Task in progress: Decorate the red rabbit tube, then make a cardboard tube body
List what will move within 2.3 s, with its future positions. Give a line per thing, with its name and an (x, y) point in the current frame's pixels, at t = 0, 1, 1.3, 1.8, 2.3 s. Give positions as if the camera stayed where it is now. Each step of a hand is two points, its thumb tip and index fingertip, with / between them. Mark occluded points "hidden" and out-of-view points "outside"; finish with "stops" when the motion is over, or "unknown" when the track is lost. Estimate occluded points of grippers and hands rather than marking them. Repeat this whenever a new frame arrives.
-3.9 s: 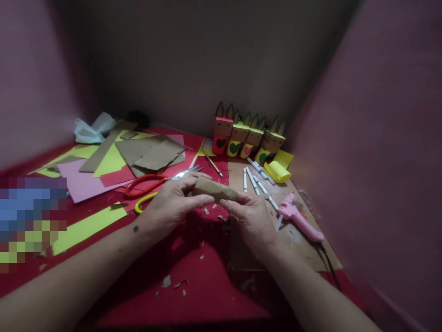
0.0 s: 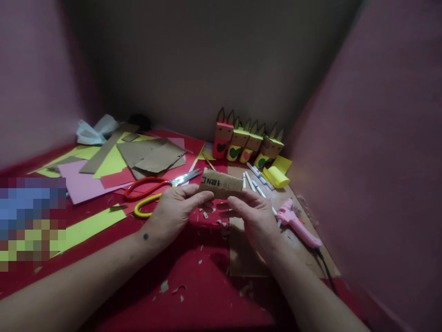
left hand: (215, 194)/(215, 202) (217, 193)/(221, 194) (217, 195)/(220, 197) (217, 192)/(220, 195) (216, 197)/(215, 203)
right hand: (228, 198)/(226, 188) (225, 192)/(221, 191) (220, 198)/(217, 193) (226, 197)/(224, 197) (238, 189)/(231, 194)

